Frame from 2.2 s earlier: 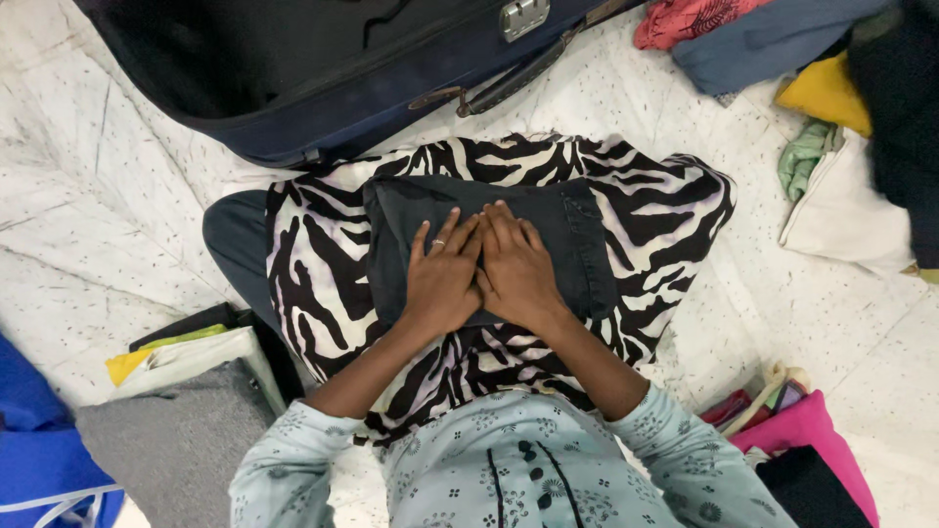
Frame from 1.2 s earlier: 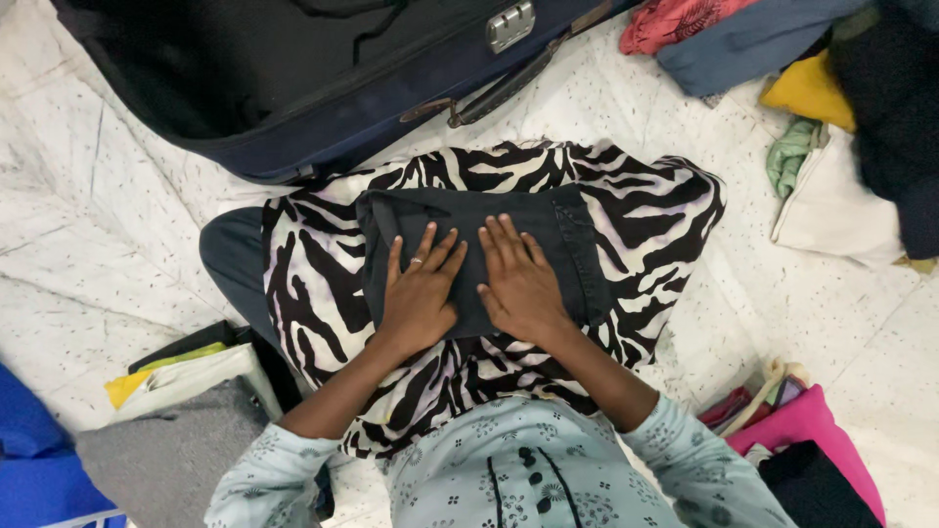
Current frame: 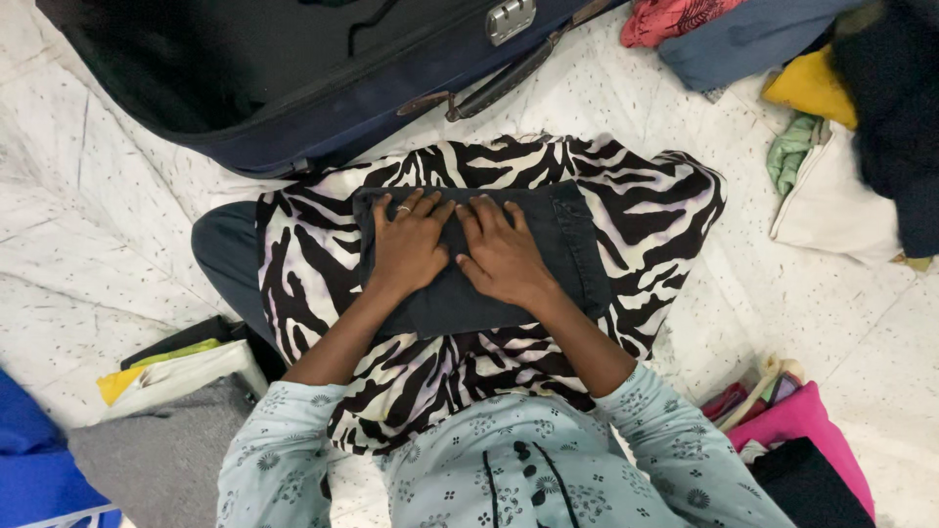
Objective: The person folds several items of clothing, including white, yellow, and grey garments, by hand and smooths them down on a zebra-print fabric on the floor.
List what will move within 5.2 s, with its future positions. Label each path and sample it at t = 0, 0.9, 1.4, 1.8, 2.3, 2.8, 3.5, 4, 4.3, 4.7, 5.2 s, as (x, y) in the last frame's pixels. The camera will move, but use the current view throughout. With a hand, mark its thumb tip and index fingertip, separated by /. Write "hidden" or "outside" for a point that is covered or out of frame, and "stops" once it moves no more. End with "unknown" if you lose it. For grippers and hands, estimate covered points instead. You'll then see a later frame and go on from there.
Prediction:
dark grey folded trousers: (481, 258) (476, 251) (481, 256) (476, 254) (480, 244) (478, 242) (494, 237) (494, 177) (487, 249) (475, 276) (469, 282)
left hand: (438, 248)/(447, 202) (426, 277)/(438, 240) (447, 250)/(453, 199) (419, 237)/(428, 200) (399, 266)/(406, 217) (388, 339)/(359, 266) (362, 330)/(360, 260) (386, 281)/(370, 209) (350, 310)/(346, 217) (344, 323)/(359, 252) (401, 268)/(402, 214)
right hand: (460, 261)/(467, 209) (494, 285)/(503, 231) (461, 250)/(464, 198) (528, 217)/(524, 184) (494, 229)/(507, 183) (423, 316)/(398, 258) (437, 288)/(412, 245) (645, 215)/(632, 175) (606, 285)/(591, 257) (599, 318)/(599, 288) (518, 253)/(544, 209)

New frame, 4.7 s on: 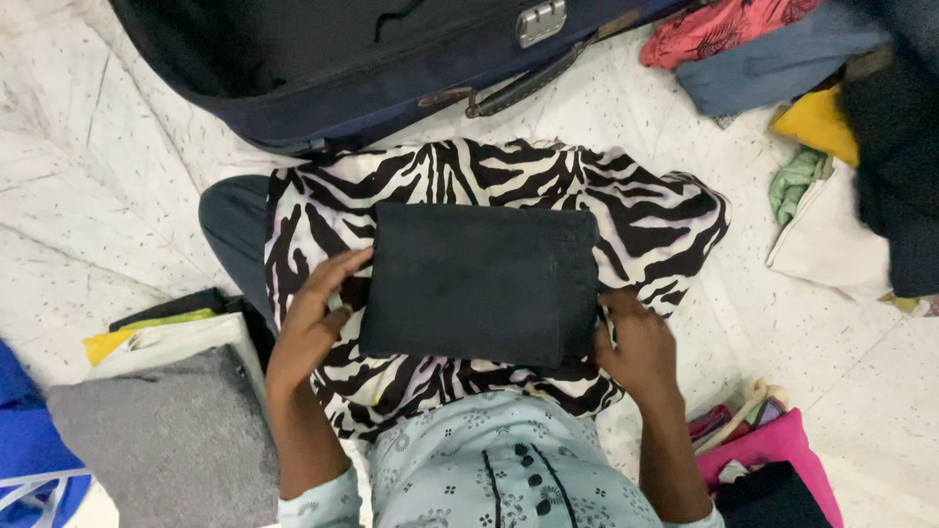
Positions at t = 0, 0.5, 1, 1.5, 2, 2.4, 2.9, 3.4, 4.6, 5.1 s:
left hand: (349, 320)/(369, 250) (408, 270)/(413, 216) (406, 224)/(416, 199) (406, 217)/(416, 198) (418, 265)/(433, 208) (447, 308)/(458, 240) (452, 310)/(465, 247) (406, 277)/(392, 205) (436, 302)/(440, 237) (480, 335)/(501, 274)
right hand: (599, 333)/(602, 303) (524, 263)/(553, 222) (548, 224)/(563, 213) (542, 225)/(557, 214) (544, 228)/(559, 214) (522, 260)/(533, 218) (532, 299)/(541, 243) (547, 292)/(549, 244) (567, 242)/(580, 203) (515, 281)/(527, 230)

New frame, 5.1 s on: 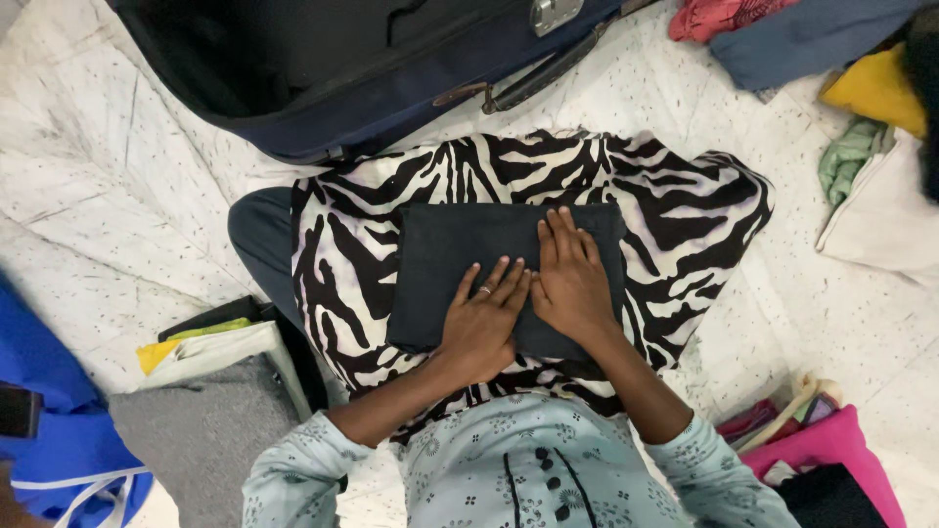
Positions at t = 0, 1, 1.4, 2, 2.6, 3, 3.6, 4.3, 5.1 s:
dark grey folded trousers: (506, 279) (514, 272) (515, 273) (512, 273) (514, 275) (515, 276) (521, 276) (516, 274) (322, 298)
left hand: (500, 329)/(521, 267) (449, 303)/(446, 228) (446, 298)/(443, 230) (448, 300)/(457, 238) (449, 301)/(464, 249) (449, 300)/(464, 252) (405, 329)/(404, 249) (428, 307)/(410, 229) (277, 424)/(222, 362)
right hand: (537, 274)/(548, 221) (472, 335)/(477, 270) (488, 262)/(495, 207) (570, 247)/(569, 200) (568, 247)/(566, 203) (568, 245)/(566, 204) (614, 254)/(626, 210) (593, 283)/(626, 232) (410, 260)/(399, 186)

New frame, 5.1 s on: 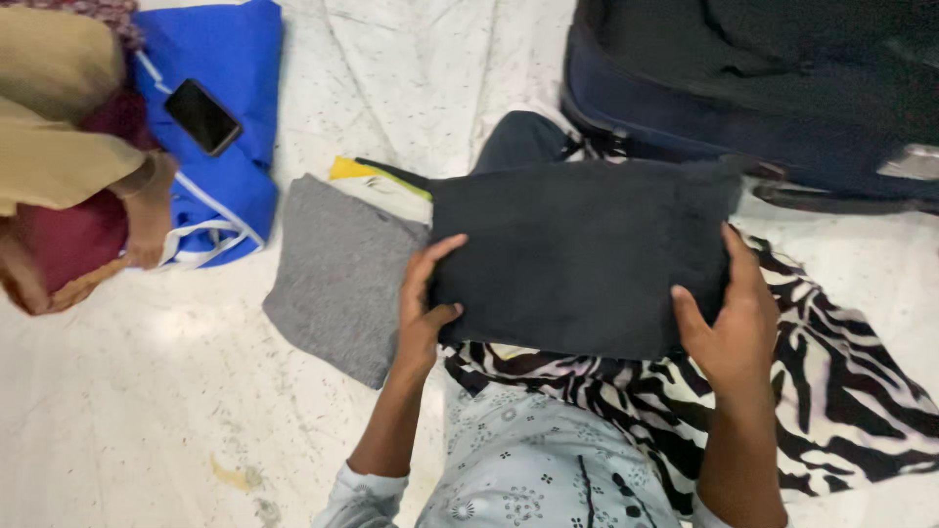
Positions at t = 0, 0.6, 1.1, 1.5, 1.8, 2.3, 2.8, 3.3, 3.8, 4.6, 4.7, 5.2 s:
dark grey folded trousers: (581, 258) (267, 258) (268, 248) (298, 239) (317, 251) (473, 277) stops
left hand: (460, 322)/(463, 244) (333, 366)/(267, 336) (337, 365)/(297, 322) (347, 343)/(301, 309) (337, 356)/(296, 313) (315, 320)/(342, 270) (659, 346)/(708, 330) (673, 348)/(724, 347) (682, 344)/(725, 342) (678, 350)/(723, 351) (678, 351)/(724, 352) (671, 346)/(718, 346)
right hand: (670, 284)/(719, 224) (334, 231)/(301, 187) (342, 277)/(296, 237) (353, 257)/(320, 223) (401, 267)/(362, 228) (786, 409)/(797, 371) (724, 414)/(736, 381) outside outside outside outside outside

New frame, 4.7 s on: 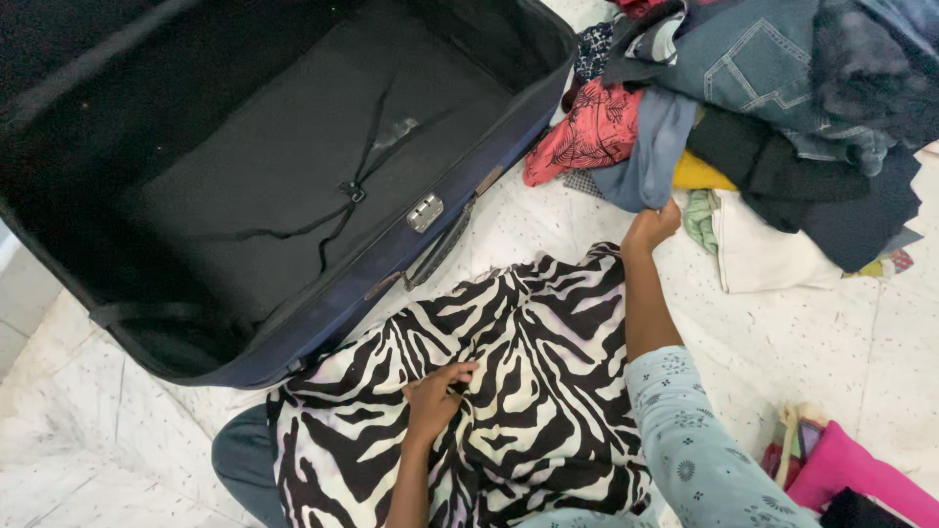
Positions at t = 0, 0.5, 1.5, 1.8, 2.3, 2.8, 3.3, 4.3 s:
blue-grey pants: (648, 154) (649, 178) (579, 385) (574, 383) (597, 390) (516, 411) (501, 382) (528, 370)
left hand: (455, 400)/(474, 366) (451, 400)/(472, 363) (536, 495)/(583, 478) (540, 489)/(588, 476) (489, 473)/(525, 431) (435, 423)/(435, 384) (420, 418)/(413, 380) (472, 447)/(447, 369)
right hand: (655, 199)/(655, 180) (677, 191)/(664, 174) (724, 432)/(695, 395) (672, 483)/(652, 446) (637, 430)/(646, 371) (591, 423)/(536, 355) (596, 367)/(586, 347) (473, 407)/(476, 367)

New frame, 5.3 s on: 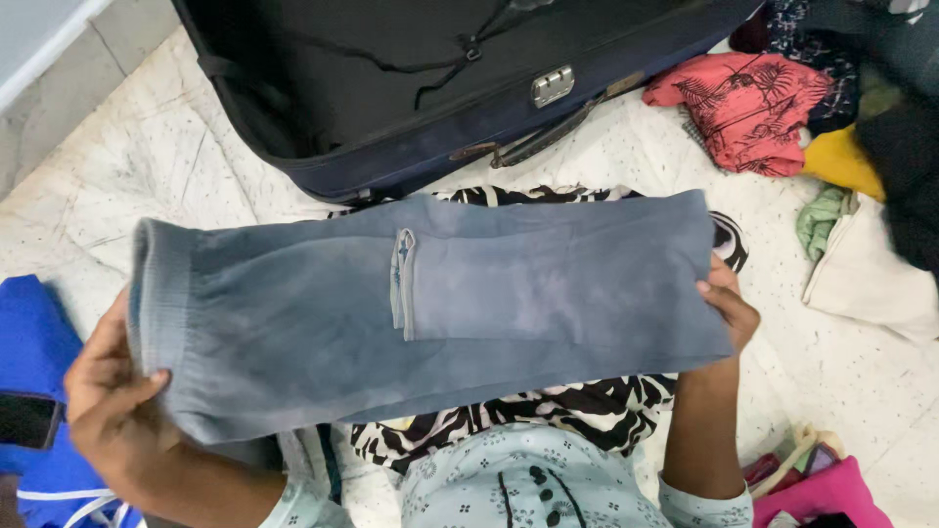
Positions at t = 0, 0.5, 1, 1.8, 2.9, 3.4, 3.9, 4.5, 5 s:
blue-grey pants: (433, 311) (507, 294) (496, 293) (443, 293) (452, 315) (546, 270) (531, 314) (514, 318) (516, 316)
left hand: (162, 380)/(150, 287) (428, 330)/(446, 252) (396, 369)/(407, 304) (373, 393)/(376, 324) (403, 389)/(421, 330) (408, 356)/(474, 313) (434, 392)/(494, 365) (420, 426)/(473, 396) (506, 314)/(501, 255)
right hand: (713, 292)/(683, 242) (652, 289)/(628, 249) (601, 278)/(573, 241) (461, 349)/(430, 329) (428, 259)/(406, 238) (598, 315)/(600, 282) (601, 366)/(609, 353) (580, 385)/(582, 372) (519, 305)/(523, 256)

